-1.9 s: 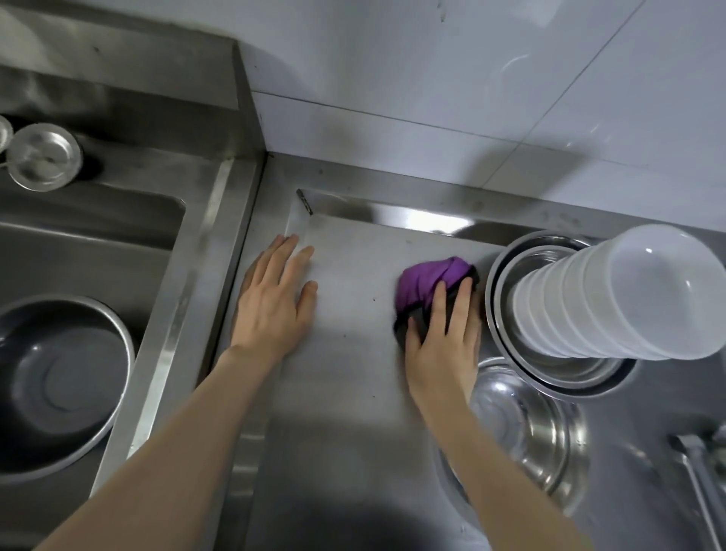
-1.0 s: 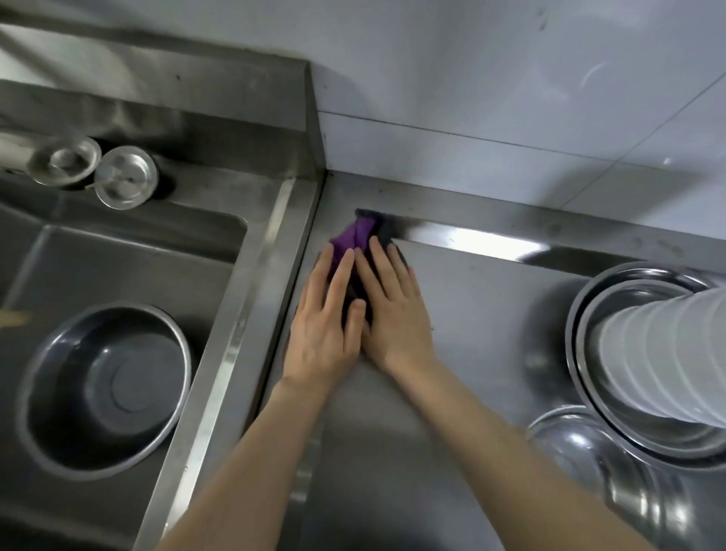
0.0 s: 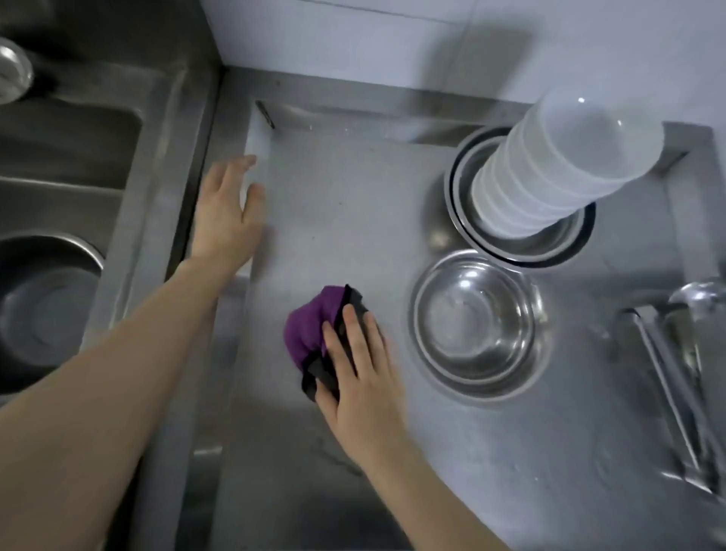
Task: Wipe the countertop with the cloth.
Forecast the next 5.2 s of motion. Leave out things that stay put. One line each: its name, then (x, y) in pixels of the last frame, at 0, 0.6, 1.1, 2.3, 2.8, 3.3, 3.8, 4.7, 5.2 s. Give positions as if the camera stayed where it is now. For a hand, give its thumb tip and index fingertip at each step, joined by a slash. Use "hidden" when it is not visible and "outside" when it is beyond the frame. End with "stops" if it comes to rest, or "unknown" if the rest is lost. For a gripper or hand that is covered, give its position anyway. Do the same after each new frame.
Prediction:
purple and dark grey cloth: (324, 335) (471, 458) (457, 420) (590, 426) (560, 465) (535, 431) (577, 256) (589, 205) (579, 268)
left hand: (252, 188)/(250, 166) (459, 475)/(464, 424) (442, 441)/(444, 391) (601, 446)/(585, 398) (546, 488)/(529, 436) (534, 449)/(528, 398) (570, 322)/(575, 275) (588, 310)/(571, 280) (533, 315)/(523, 270)
right hand: (318, 376)/(330, 326) (483, 533)/(475, 460) (469, 486)/(458, 422) (615, 494)/(611, 434) (586, 540)/(563, 467) (524, 513)/(536, 438) (583, 274)/(601, 236) (630, 210)/(609, 177) (611, 273)/(572, 254)

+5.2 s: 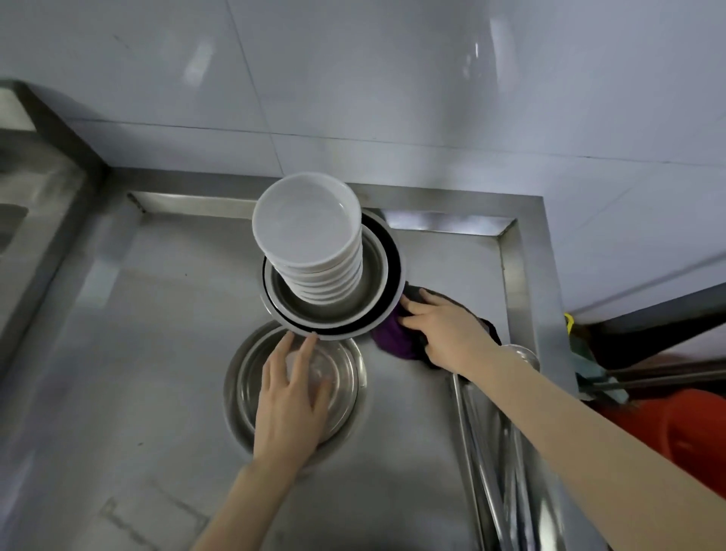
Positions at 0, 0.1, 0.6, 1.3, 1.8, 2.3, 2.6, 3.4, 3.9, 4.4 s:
purple and dark grey cloth: (420, 329) (417, 333) (387, 414) (348, 477) (323, 538) (330, 523) stops
white bowls stacked in steel basins: (324, 261) (324, 261) (324, 261) (324, 261) (324, 261) (322, 262) (337, 259) (454, 255) stops
steel tongs and knife bundle: (479, 466) (479, 466) (479, 466) (479, 466) (479, 466) (479, 466) (479, 466) (479, 466) (479, 466) (469, 544)
left hand: (325, 379)/(313, 336) (326, 382)/(313, 332) (332, 455)/(344, 400) (266, 528)/(273, 516) outside (282, 337)/(277, 296) (293, 337)/(286, 294) (398, 320)/(391, 280) (414, 432)/(419, 403) (486, 520)/(467, 457)
right hand: (424, 336)/(391, 318) (419, 344)/(388, 323) (360, 462)/(345, 427) (412, 510)/(418, 458) (414, 477)/(427, 442) (366, 330)/(374, 294) (396, 350)/(387, 312) (498, 347)/(493, 312) (513, 422)/(540, 399) (504, 499)/(495, 488)

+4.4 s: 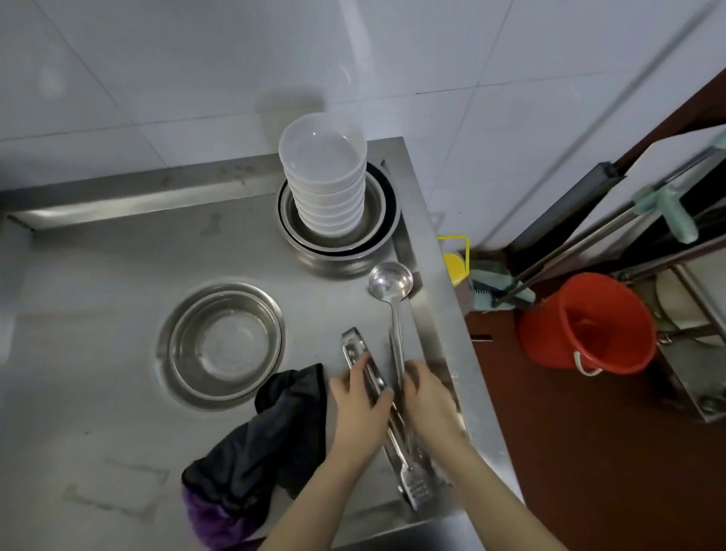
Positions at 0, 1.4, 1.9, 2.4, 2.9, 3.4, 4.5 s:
purple and dark grey cloth: (259, 452) (259, 452) (259, 452) (311, 455) (416, 445) (381, 349) (224, 241)
steel ladle: (396, 324) (51, 387) (51, 399) stops
steel tongs and knife bundle: (386, 415) (48, 472) (48, 479) (36, 477) stops
left hand: (388, 388)/(369, 350) (23, 438)/(12, 408) (43, 472)/(12, 435) (263, 443)/(267, 409) (328, 421)/(320, 381) (328, 423)/(320, 390) (164, 321)/(153, 301)
right hand: (405, 373)/(400, 370) (35, 452)/(21, 452) (97, 484)/(118, 442) (286, 505)/(298, 471) (374, 448)/(415, 402) (348, 367)/(366, 331) (178, 252)/(200, 224)

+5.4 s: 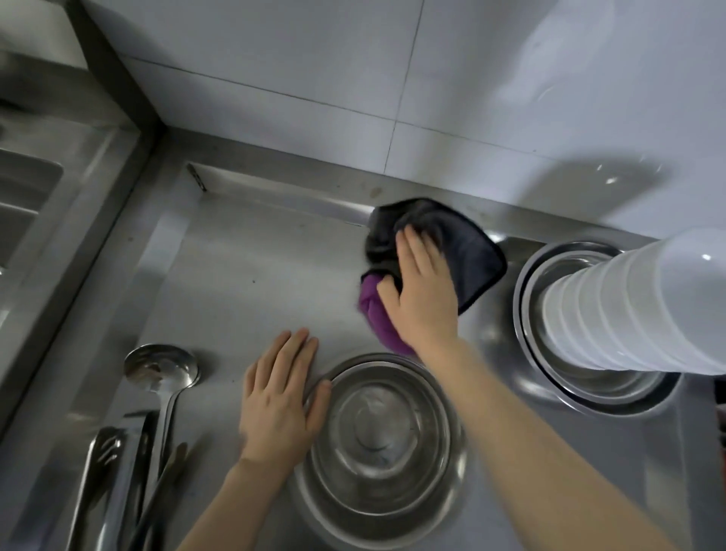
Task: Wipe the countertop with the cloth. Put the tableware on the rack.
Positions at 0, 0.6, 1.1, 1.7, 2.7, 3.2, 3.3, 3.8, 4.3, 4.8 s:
purple and dark grey cloth: (429, 270) (368, 262) (338, 299) (496, 432) outside outside outside stops
steel ladle: (165, 420) (165, 420) (165, 420) (165, 420) (165, 420) (165, 420) (165, 420) (165, 420) (162, 420) (124, 429)
steel tongs and knife bundle: (119, 489) (119, 489) (119, 489) (119, 489) (119, 489) (119, 489) (139, 507) (144, 507) (125, 487) (116, 522)
left hand: (322, 377)/(310, 341) (321, 375)/(302, 330) (308, 363)/(277, 321) (314, 375)/(296, 332) outside outside outside outside/(59, 514) outside/(56, 544) outside
right hand: (385, 276)/(404, 236) (322, 269)/(339, 226) (300, 304)/(307, 266) (464, 420)/(473, 381) outside outside/(542, 522) outside/(474, 548) outside/(161, 523) outside outside

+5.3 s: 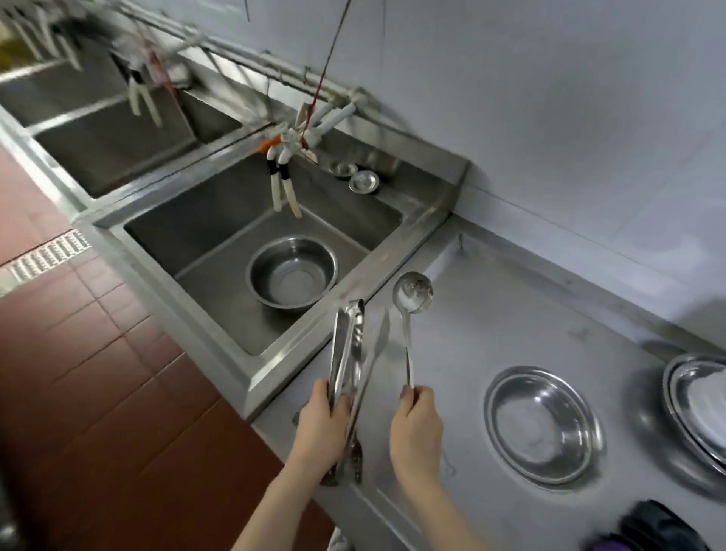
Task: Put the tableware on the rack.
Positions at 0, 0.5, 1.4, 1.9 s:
steel ladle: (408, 329) outside hidden hidden
steel tongs and knife bundle: (346, 381) outside hidden hidden
left hand: (346, 390)/(345, 397) outside unknown
right hand: (410, 384)/(401, 399) outside unknown

